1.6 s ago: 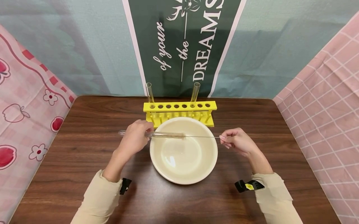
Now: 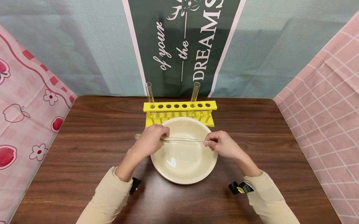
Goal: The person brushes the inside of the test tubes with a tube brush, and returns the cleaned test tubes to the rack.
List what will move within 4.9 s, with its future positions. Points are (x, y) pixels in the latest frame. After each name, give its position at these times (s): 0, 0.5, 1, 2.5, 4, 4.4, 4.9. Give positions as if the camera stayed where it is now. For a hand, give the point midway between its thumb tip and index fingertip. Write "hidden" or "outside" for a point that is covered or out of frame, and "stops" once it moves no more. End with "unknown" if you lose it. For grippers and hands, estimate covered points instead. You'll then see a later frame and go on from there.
wire tube brush with tan bristles: (176, 140) (175, 140) (177, 140) (188, 138) (192, 137) (195, 137) (204, 136)
clear glass test tube: (165, 139) (165, 139) (164, 139) (155, 138) (154, 136) (154, 137) (142, 135)
left hand: (165, 140) (167, 143) (166, 143) (155, 142) (151, 137) (147, 137) (135, 136)
right hand: (210, 146) (208, 144) (210, 144) (224, 141) (227, 139) (230, 139) (241, 139)

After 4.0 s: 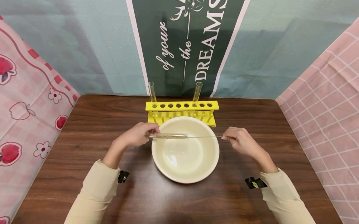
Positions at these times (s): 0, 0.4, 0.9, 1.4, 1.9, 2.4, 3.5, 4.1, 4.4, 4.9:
wire tube brush with tan bristles: (194, 137) (197, 137) (206, 135) (216, 133) (211, 135) (210, 136) (199, 139) (187, 140) (179, 139) (174, 138)
clear glass test tube: (156, 135) (156, 136) (144, 134) (137, 130) (141, 133) (144, 132) (153, 134) (161, 135) (168, 137) (165, 135)
left hand: (153, 136) (149, 137) (138, 135) (127, 134) (135, 135) (137, 134) (149, 136) (158, 137) stops
right hand: (229, 139) (232, 140) (242, 139) (253, 141) (248, 142) (247, 142) (233, 141) (219, 146) (212, 146) (206, 147)

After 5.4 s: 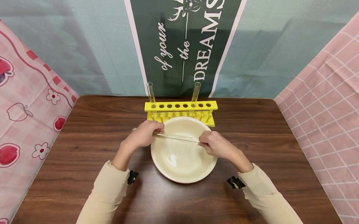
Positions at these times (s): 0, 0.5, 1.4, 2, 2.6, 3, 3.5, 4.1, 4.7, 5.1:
wire tube brush with tan bristles: (172, 138) (175, 138) (186, 138) (198, 137) (210, 139) (204, 143) (202, 145) (201, 146) stops
clear glass test tube: (162, 135) (161, 134) (153, 134) (147, 135) (137, 121) (155, 102) (163, 91) (169, 84) (171, 92) (170, 99)
left hand: (160, 136) (159, 136) (150, 136) (141, 136) (134, 125) (153, 110) (165, 102) (172, 93) (174, 97) (173, 103)
right hand: (206, 147) (210, 146) (222, 144) (235, 143) (246, 146) (239, 149) (237, 151) (234, 152) stops

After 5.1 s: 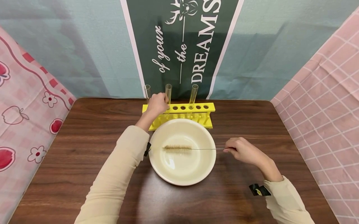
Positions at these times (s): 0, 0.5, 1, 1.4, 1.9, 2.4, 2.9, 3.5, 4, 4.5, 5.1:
clear glass test tube: (192, 102) (192, 102) (192, 102) (192, 102) (192, 102) (192, 102) (193, 101) (192, 101) (192, 101) (190, 98) (191, 90)
left hand: (171, 105) (171, 106) (169, 108) (169, 112) (187, 109) (193, 102) (195, 104) (196, 105) (196, 105) (196, 102) (197, 96)

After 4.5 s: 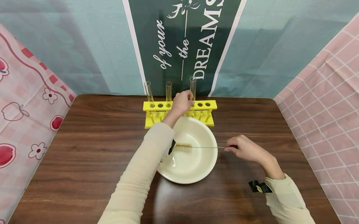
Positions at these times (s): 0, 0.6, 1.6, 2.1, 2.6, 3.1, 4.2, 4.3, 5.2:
wire tube brush with tan bristles: (198, 147) (198, 147) (199, 147) (200, 146) (205, 140) (210, 132) (209, 136) stops
clear glass test tube: (192, 95) (194, 87) (166, 113) (150, 123) (141, 131) (138, 132) (139, 131) (139, 131) (142, 130)
left hand: (198, 99) (199, 93) (165, 116) (149, 129) (143, 135) (138, 135) (139, 133) (139, 133) (143, 134)
right hand: (231, 153) (231, 153) (232, 152) (234, 151) (239, 144) (247, 140) (247, 142) (247, 142) (247, 145)

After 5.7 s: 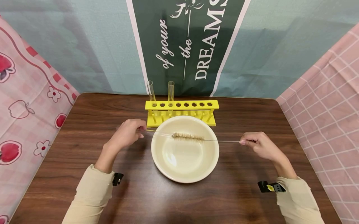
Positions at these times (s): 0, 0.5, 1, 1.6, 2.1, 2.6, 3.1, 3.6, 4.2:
wire tube brush with tan bristles: (210, 141) (207, 140) (206, 140) (205, 141) (206, 141) (206, 141) (204, 142) (200, 140) (191, 139)
right hand: (248, 145) (242, 144) (240, 146) (240, 147) (240, 147) (240, 147) (239, 147) (234, 145) (225, 144)

